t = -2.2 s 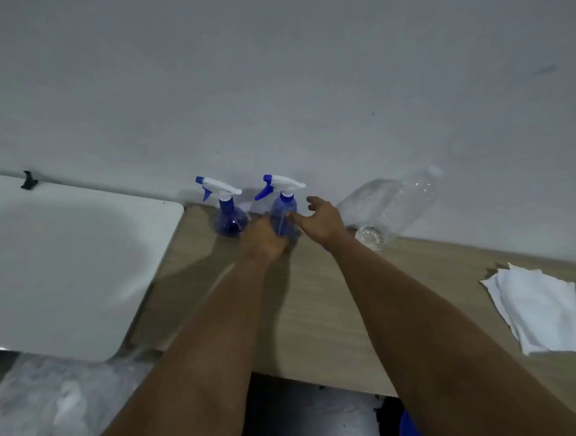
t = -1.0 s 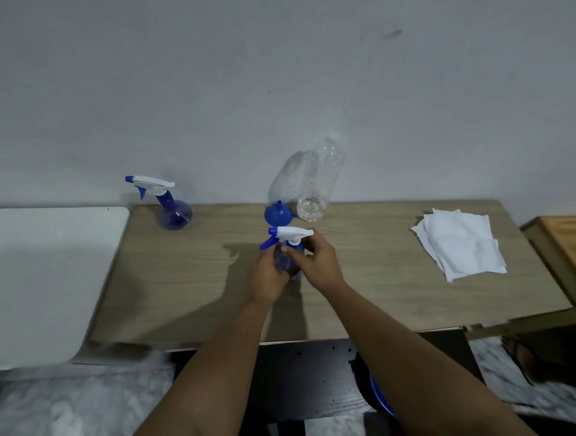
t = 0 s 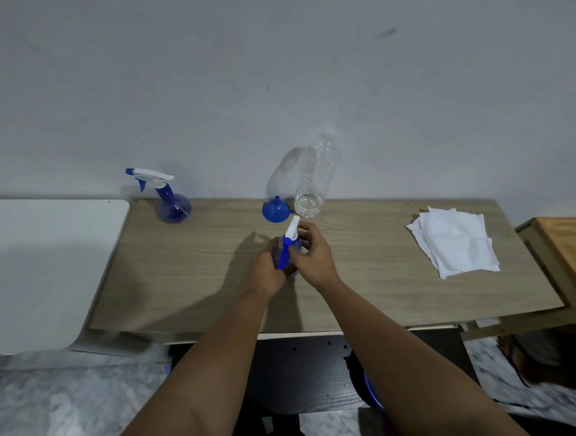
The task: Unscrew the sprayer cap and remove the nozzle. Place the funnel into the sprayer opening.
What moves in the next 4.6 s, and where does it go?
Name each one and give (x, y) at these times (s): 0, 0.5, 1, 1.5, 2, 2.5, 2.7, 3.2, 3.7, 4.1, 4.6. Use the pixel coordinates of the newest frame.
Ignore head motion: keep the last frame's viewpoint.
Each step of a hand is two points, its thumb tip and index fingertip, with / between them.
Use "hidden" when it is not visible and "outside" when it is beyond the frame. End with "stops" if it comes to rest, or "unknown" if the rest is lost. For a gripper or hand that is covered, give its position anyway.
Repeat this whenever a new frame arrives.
translucent blue spray bottle body: (286, 257) (288, 260) (287, 260) (288, 262) (288, 262) (290, 262) (289, 261) (277, 258) (273, 259) (264, 246) (252, 236)
white and blue trigger nozzle: (291, 234) (290, 235) (290, 235) (290, 235) (295, 235) (300, 212) (319, 179) (349, 193) (305, 259) (297, 256) (297, 256)
left hand: (297, 265)/(288, 244) (290, 268)/(288, 251) (291, 271)/(289, 252) (291, 267)/(288, 253) (291, 263)/(290, 253) (294, 273)/(290, 252) (293, 273)/(288, 253) (286, 267)/(276, 248) (283, 269)/(273, 247) (274, 258)/(264, 239) (261, 250)/(253, 229)
right hand: (285, 245)/(290, 230) (286, 249)/(289, 233) (285, 250)/(289, 232) (288, 252)/(290, 233) (290, 247)/(288, 237) (295, 227)/(291, 217) (312, 189)/(318, 186) (340, 202)/(346, 215) (313, 267)/(316, 262) (292, 222)/(291, 213) (263, 220)/(286, 202)

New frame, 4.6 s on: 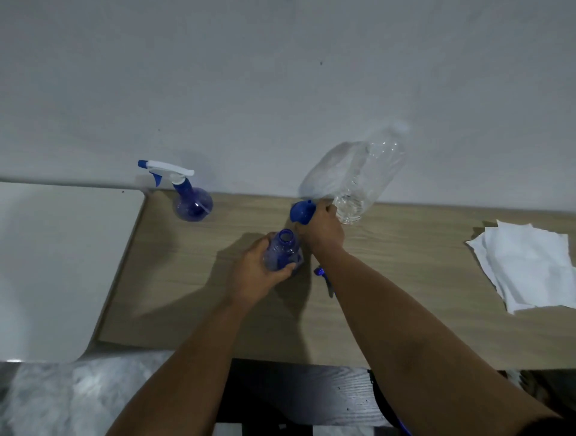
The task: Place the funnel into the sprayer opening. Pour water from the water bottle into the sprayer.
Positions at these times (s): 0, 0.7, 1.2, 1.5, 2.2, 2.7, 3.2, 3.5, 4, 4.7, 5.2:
translucent blue spray bottle body: (284, 252) (285, 254) (289, 263) (289, 266) (290, 274) (291, 274) (295, 263) stops
blue plastic funnel: (302, 212) (312, 211) (320, 224) (309, 230) (290, 246) (296, 245) (302, 235) stops
clear plastic water bottle: (370, 179) (370, 179) (370, 179) (370, 179) (370, 179) (370, 179) (370, 179) (373, 183) (385, 199) (465, 234) (463, 257)
small white bottle cap: (397, 129) (397, 129) (397, 129) (397, 129) (397, 129) (397, 129) (397, 129) (398, 127) (424, 133) (539, 152) (518, 205)
left hand: (294, 269)/(287, 244) (296, 272)/(286, 248) (300, 285)/(288, 264) (300, 288)/(289, 266) (299, 288)/(288, 278) (292, 288)/(290, 275) (308, 279)/(294, 264) (308, 278)/(287, 254) (384, 287)/(355, 250) (476, 257)/(428, 207) (470, 276)/(431, 242)
right hand: (295, 226)/(323, 204) (303, 229)/(322, 203) (319, 243)/(322, 196) (324, 247)/(315, 199) (306, 275)/(290, 242) (288, 278)/(308, 223) (383, 156)/(414, 135) (358, 155)/(408, 127) (382, 165)/(418, 143) (498, 179)/(530, 160) (504, 208)/(508, 203)

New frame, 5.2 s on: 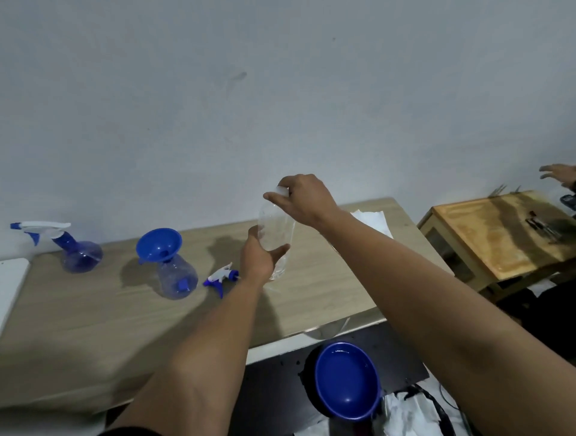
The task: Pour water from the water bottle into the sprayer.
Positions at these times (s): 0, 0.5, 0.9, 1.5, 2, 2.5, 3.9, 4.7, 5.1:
clear plastic water bottle: (275, 232) (273, 228) (273, 230) (272, 232) (271, 229) (272, 234) (226, 242) (241, 232) (241, 231)
small white bottle cap: (282, 190) (274, 191) (281, 220) (290, 254) (296, 277) stops
left hand: (288, 245)/(264, 231) (285, 243)/(261, 230) (284, 245)/(262, 231) (285, 247)/(262, 231) (285, 247)/(261, 229) (240, 268)/(230, 256) (188, 279)/(175, 268) stops
right hand: (267, 192)/(281, 191) (260, 192)/(273, 197) (269, 196)/(280, 190) (292, 213)/(301, 212) (296, 278)/(298, 276) (298, 228)/(296, 218) (204, 255)/(197, 214) (213, 253)/(197, 213) (214, 252)/(197, 214)

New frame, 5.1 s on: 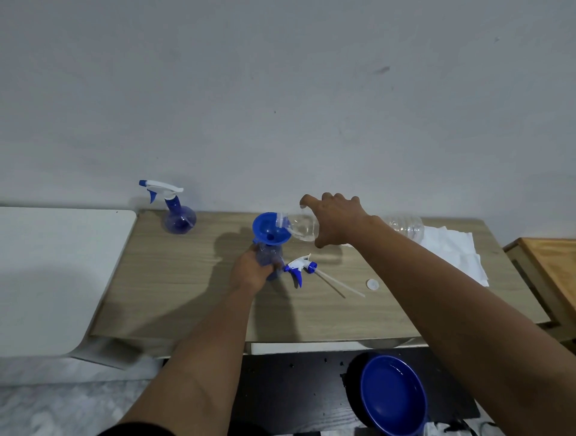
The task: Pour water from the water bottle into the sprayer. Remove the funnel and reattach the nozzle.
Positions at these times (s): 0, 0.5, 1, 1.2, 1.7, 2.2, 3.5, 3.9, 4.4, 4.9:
clear plastic water bottle: (351, 228) (353, 224) (355, 222) (355, 222) (356, 224) (356, 230) (353, 216) stops
left hand: (282, 265)/(269, 250) (280, 265)/(269, 250) (282, 265)/(271, 252) (282, 264)/(271, 253) (278, 265)/(272, 255) (281, 264)/(272, 254) (280, 272)/(276, 261) (283, 275)/(276, 259) unknown
right hand: (317, 243)/(305, 202) (320, 242)/(306, 201) (321, 241)/(306, 200) (321, 242)/(306, 201) (322, 244)/(307, 201) (320, 247)/(310, 203) (337, 247)/(372, 223) (314, 235)/(313, 243) (266, 251)/(259, 217) (270, 229)/(270, 206)

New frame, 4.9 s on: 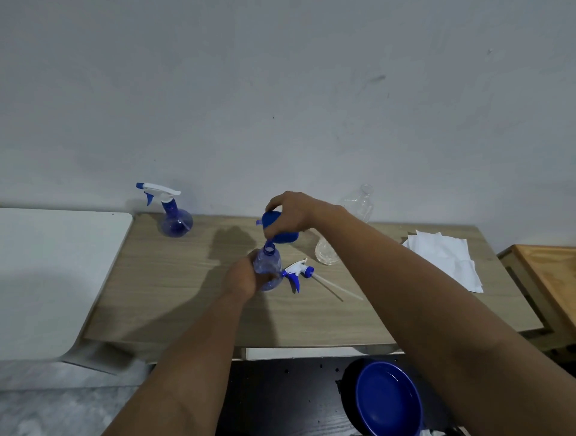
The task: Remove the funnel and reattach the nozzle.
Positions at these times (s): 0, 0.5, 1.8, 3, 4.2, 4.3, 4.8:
translucent blue spray bottle body: (267, 266) (267, 265) (268, 268) (273, 277) stops
white and blue trigger nozzle: (296, 270) (296, 270) (298, 273) (281, 180) (280, 245) stops
blue plastic funnel: (278, 228) (291, 229) (287, 254) stops
left hand: (276, 274)/(271, 262) (277, 275)/(267, 257) (276, 278)/(268, 259) (277, 281)/(274, 267) (281, 288)/(273, 273) (276, 287)/(271, 275) (279, 286)/(275, 271)
right hand: (266, 233)/(267, 210) (280, 240)/(303, 228) (304, 279)/(313, 279) (283, 204)/(287, 193) (269, 268)/(279, 257) (263, 270)/(278, 255) (271, 268)/(276, 254)

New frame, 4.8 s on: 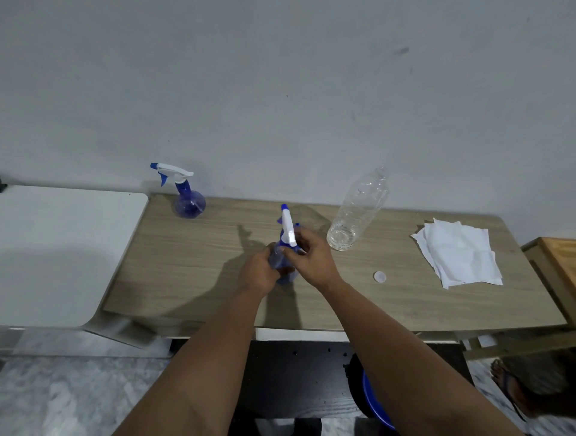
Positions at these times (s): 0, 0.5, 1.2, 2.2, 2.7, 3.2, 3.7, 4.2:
left hand: (288, 269)/(285, 254) (292, 271)/(283, 256) (290, 271)/(285, 255) (281, 264)/(282, 257) (285, 272)/(283, 255) (288, 269)/(285, 259) (280, 268)/(281, 253) (293, 281)/(274, 251)
right hand: (280, 251)/(286, 236) (283, 251)/(290, 237) (283, 251)/(286, 238) (279, 251)/(291, 234) (280, 251)/(293, 244) (279, 254)/(285, 242) (282, 251)/(286, 247) (274, 220)/(281, 211)

